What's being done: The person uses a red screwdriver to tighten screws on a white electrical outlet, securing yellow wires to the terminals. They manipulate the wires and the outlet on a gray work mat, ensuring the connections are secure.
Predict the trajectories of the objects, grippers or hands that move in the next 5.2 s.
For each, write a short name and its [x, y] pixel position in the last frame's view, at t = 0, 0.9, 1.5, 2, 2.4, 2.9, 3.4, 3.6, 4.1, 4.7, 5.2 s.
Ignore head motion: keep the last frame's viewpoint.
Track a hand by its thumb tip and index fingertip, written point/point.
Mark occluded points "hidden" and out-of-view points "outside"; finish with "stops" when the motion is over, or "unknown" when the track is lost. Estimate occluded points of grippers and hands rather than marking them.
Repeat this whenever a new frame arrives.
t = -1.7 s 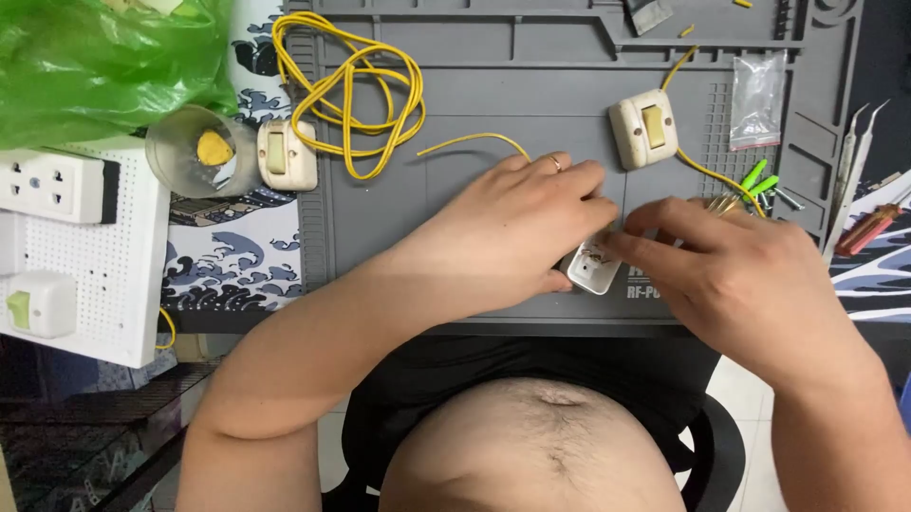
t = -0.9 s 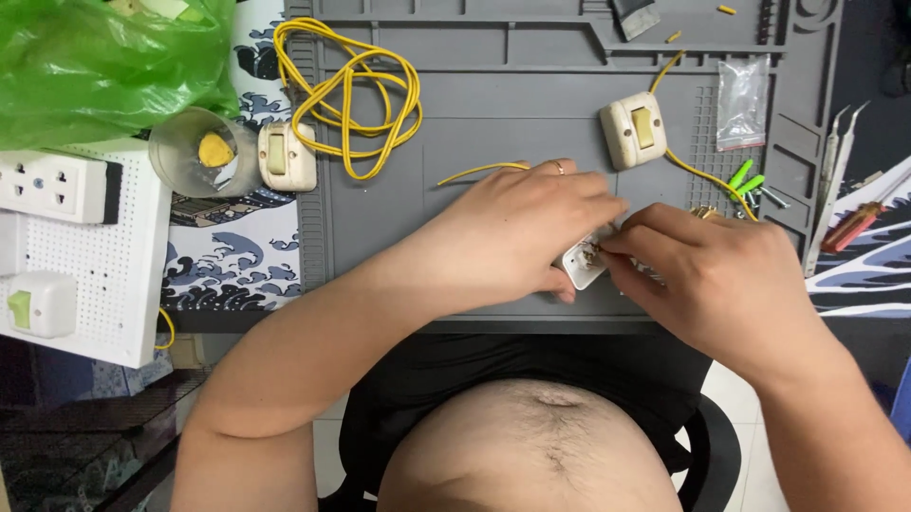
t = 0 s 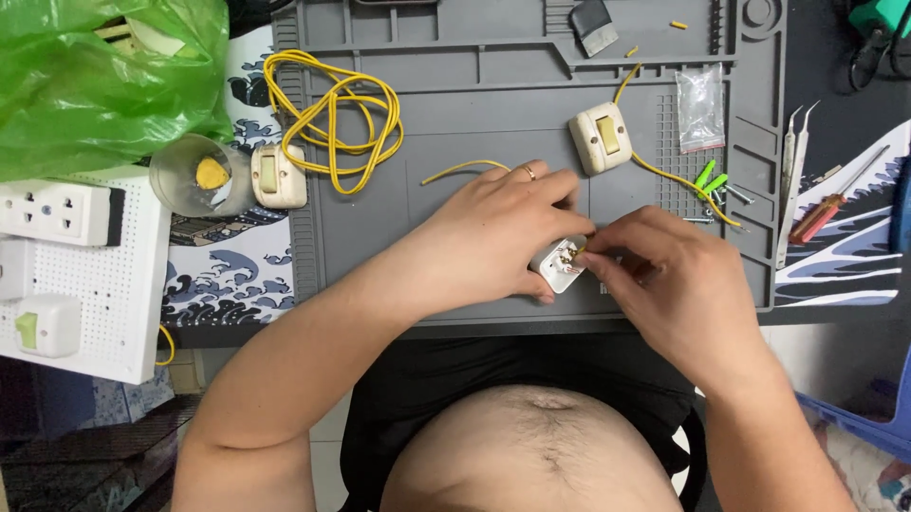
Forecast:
short yellow wire: [481, 162] [482, 159] [485, 159] [491, 153] [490, 140] stops
red screwdriver with clear neck: hidden outside outside [850, 214] [779, 255] [704, 270] [703, 271] [702, 271] [700, 270] [703, 274] [707, 274]
left hand: [546, 306]/[573, 246] [542, 301]/[586, 239] [541, 306]/[579, 247] [549, 299]/[569, 250] [547, 289]/[579, 231] stops
right hand: [585, 256]/[593, 252] outside [872, 184]/[879, 198] unknown

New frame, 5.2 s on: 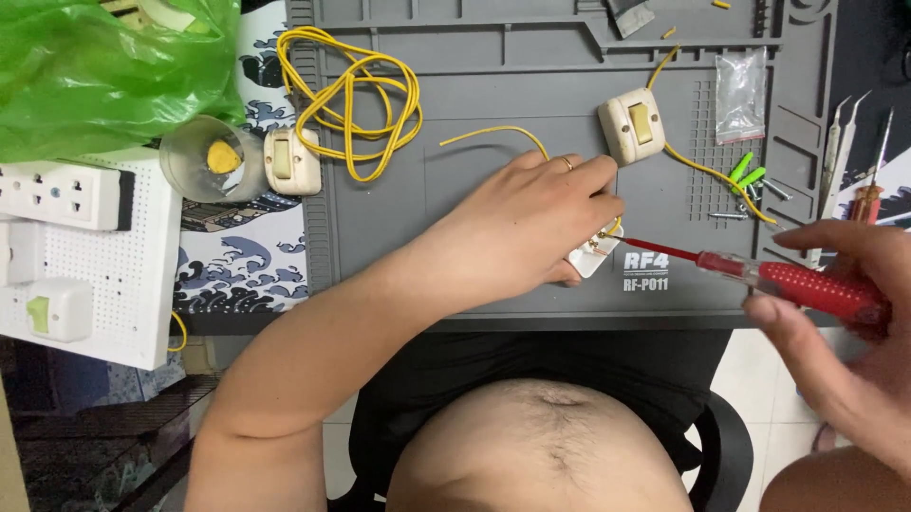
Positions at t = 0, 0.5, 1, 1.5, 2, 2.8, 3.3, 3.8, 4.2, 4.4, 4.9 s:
short yellow wire: [511, 128] [509, 137] [511, 135] [516, 133] [516, 134] [535, 129] [534, 134] [518, 181] [516, 182] [514, 179] [511, 176]
left hand: [560, 279]/[588, 230] [562, 280]/[587, 231] [561, 279]/[586, 233] [560, 276]/[588, 233] [563, 275]/[585, 233] [563, 277]/[595, 230] [565, 278]/[595, 230] [567, 283]/[600, 231] [565, 276]/[595, 232] [570, 282]/[595, 232] [580, 290]/[594, 229]
right hand: [751, 299]/[788, 248] [764, 319]/[784, 262] [760, 307]/[791, 260] [755, 282]/[798, 278] [746, 278]/[788, 296] [752, 300]/[802, 262] [751, 296]/[791, 262] [756, 298]/[800, 254] [758, 278]/[796, 261] [754, 284]/[789, 273] [753, 309]/[784, 261]

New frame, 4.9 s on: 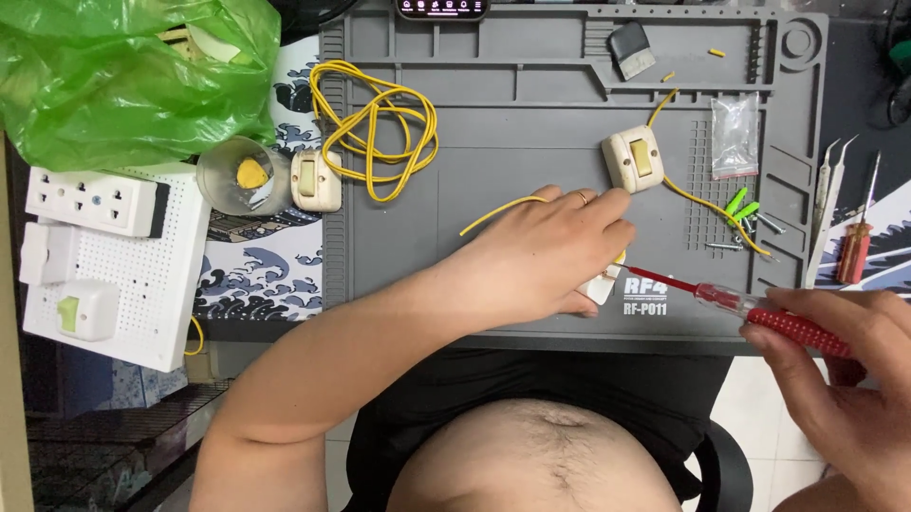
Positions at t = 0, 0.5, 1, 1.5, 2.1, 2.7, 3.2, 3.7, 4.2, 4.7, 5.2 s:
short yellow wire: [520, 201] [523, 206] [528, 207] [535, 216] [528, 203] [533, 204] [532, 201] [534, 208] [537, 211] [535, 202] [530, 200]
left hand: [581, 311]/[596, 253] [578, 302]/[598, 254] [575, 300]/[596, 257] [575, 289]/[601, 260] [580, 302]/[595, 257] [577, 299]/[603, 254] [584, 303]/[599, 253] [580, 300]/[600, 254] [581, 294]/[600, 258] [590, 305]/[603, 258] [598, 315]/[609, 254]
right hand: [746, 336]/[775, 291] [736, 321]/[765, 303] [735, 331]/[766, 296] [741, 324]/[757, 323] [746, 317]/[761, 286] [742, 314]/[757, 300] [743, 331]/[765, 290] [745, 327]/[761, 279] [748, 314]/[763, 290] [757, 317]/[771, 291] [754, 339]/[770, 285]

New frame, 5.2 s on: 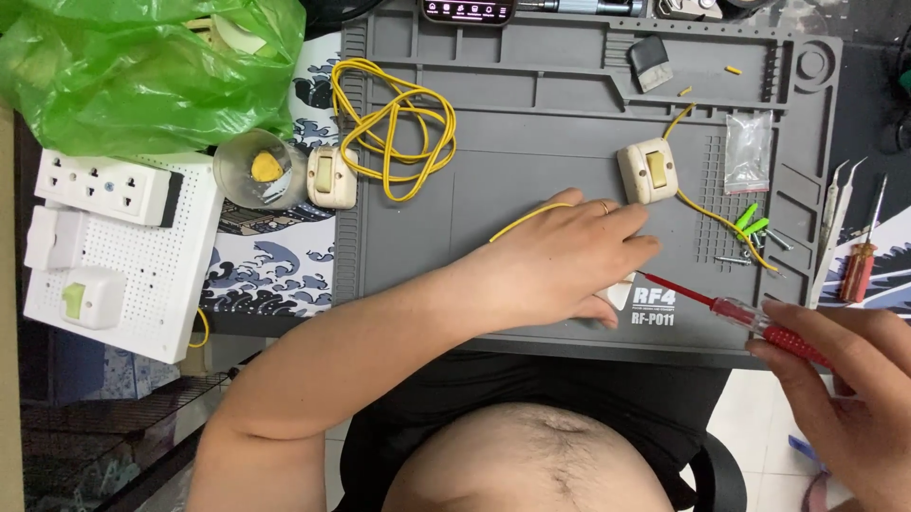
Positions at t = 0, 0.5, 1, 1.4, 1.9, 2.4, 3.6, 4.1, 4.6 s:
white open-backed outlet box: [619, 292] [612, 300] [612, 301] hidden hidden hidden [688, 227] [703, 248] [684, 248]
short yellow wire: [542, 208] [549, 213] [552, 216] [558, 227] [563, 224] [558, 221] [734, 208] [673, 135] [589, 157]
red screwdriver with clear neck: [744, 316] [738, 321] [734, 333] [723, 330] [692, 306] [715, 324] hidden hidden hidden
left hand: [605, 324]/[619, 264] [585, 312]/[630, 278] [589, 319]/[643, 279] [591, 305]/[641, 290] [598, 295]/[637, 293] [598, 314]/[658, 281] [686, 298]/[739, 171] [697, 316]/[757, 181] [681, 306]/[746, 186]
right hand: [758, 354]/[777, 302] [750, 333]/[760, 315] [725, 344]/[734, 317] [733, 341]/[728, 326] [715, 336]/[701, 295] [714, 333]/[705, 303] unknown

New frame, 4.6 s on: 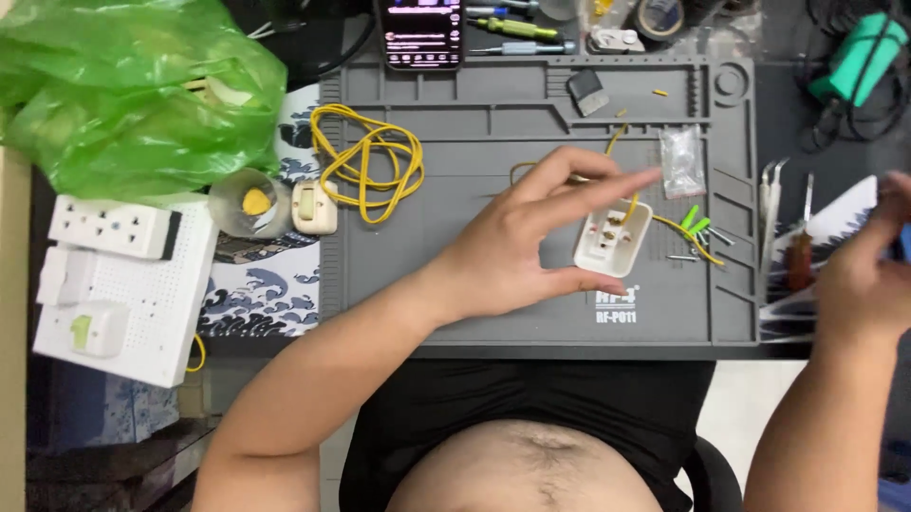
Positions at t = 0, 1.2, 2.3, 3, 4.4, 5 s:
white open-backed outlet box: [612, 238] [603, 211] [610, 234] [597, 216] [540, 116] [573, 153]
short yellow wire: [524, 166] [612, 161] [576, 148] [628, 74] [485, 23] [505, 73]
left hand: [621, 291]/[647, 178] [631, 267]/[621, 163] [632, 290]/[641, 188] [622, 270]/[620, 158] [578, 161]/[543, 72] [602, 191]/[583, 103]
right hand: [882, 205]/[863, 184] [597, 163]/[582, 151] [641, 141]/[621, 136] [646, 137]/[670, 123] [667, 116]/[656, 114] [632, 124]/[636, 124]

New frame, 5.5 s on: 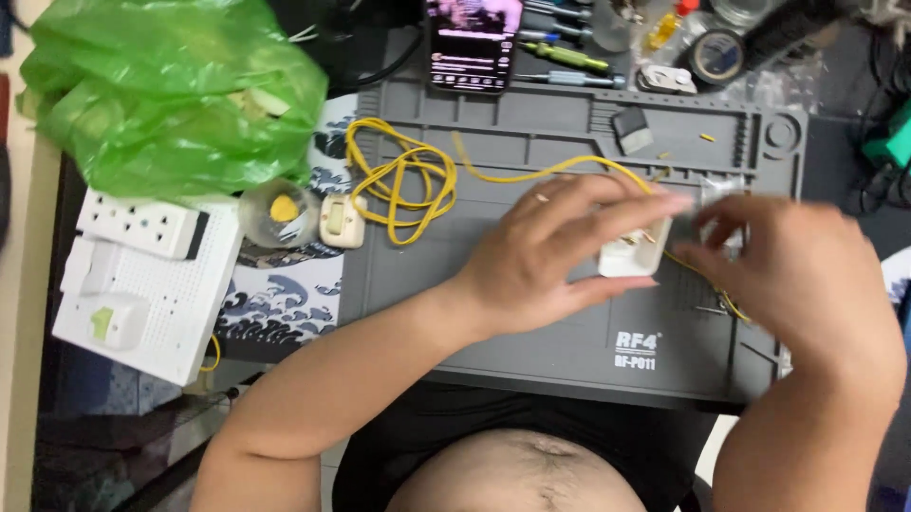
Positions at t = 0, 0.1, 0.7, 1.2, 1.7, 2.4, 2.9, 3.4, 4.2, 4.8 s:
white open-backed outlet box: [633, 245] [635, 253] [646, 278] [617, 233] [611, 198] [600, 175] [598, 173] [598, 178] [604, 187] [605, 185]
short yellow wire: [562, 165] [559, 177] [586, 187] [551, 140] [535, 113] [529, 103] [527, 106] [530, 114] [536, 122] [537, 120]
short yellow wire: [686, 265] [686, 265] hidden hidden [696, 119] [768, 151] [859, 143] [817, 144] stops
left hand: [649, 277]/[671, 203] [657, 282]/[675, 211] [663, 315]/[683, 240] [648, 288]/[641, 181] [644, 244]/[629, 139] [631, 217]/[616, 116] [628, 213]/[615, 115] [622, 212]/[624, 127] [625, 220]/[634, 136] [625, 219]/[633, 135]
right hand: [684, 252]/[707, 248] [682, 276]/[704, 269] [714, 276]/[716, 276] [888, 162]/[845, 166] [799, 116]/[776, 121] [768, 151]/[741, 136] [695, 161]/[700, 169] [661, 175]/[658, 184] [655, 180]/[655, 188] [654, 181]/[653, 188]

